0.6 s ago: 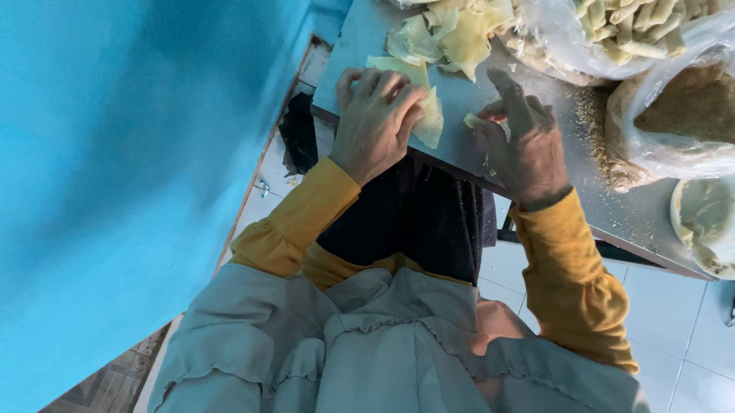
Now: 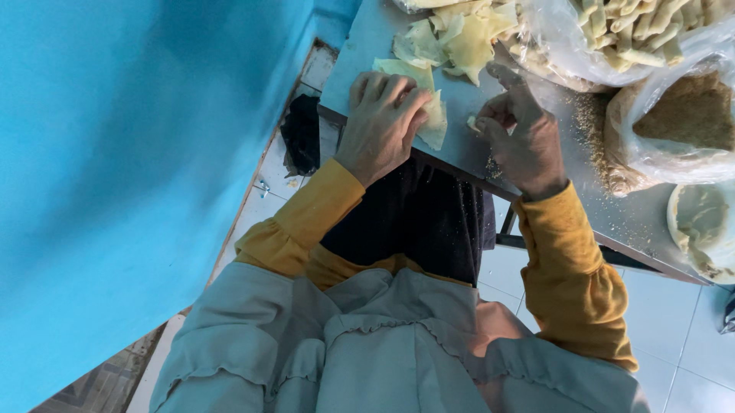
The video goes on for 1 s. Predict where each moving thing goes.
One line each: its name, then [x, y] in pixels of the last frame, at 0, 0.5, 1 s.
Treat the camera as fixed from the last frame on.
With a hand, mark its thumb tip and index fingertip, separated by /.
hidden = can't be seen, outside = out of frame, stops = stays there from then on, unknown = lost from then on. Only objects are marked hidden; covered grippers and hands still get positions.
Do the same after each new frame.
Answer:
right hand: [482, 124]/[494, 69] [502, 110]/[501, 72] [554, 74]/[560, 33]

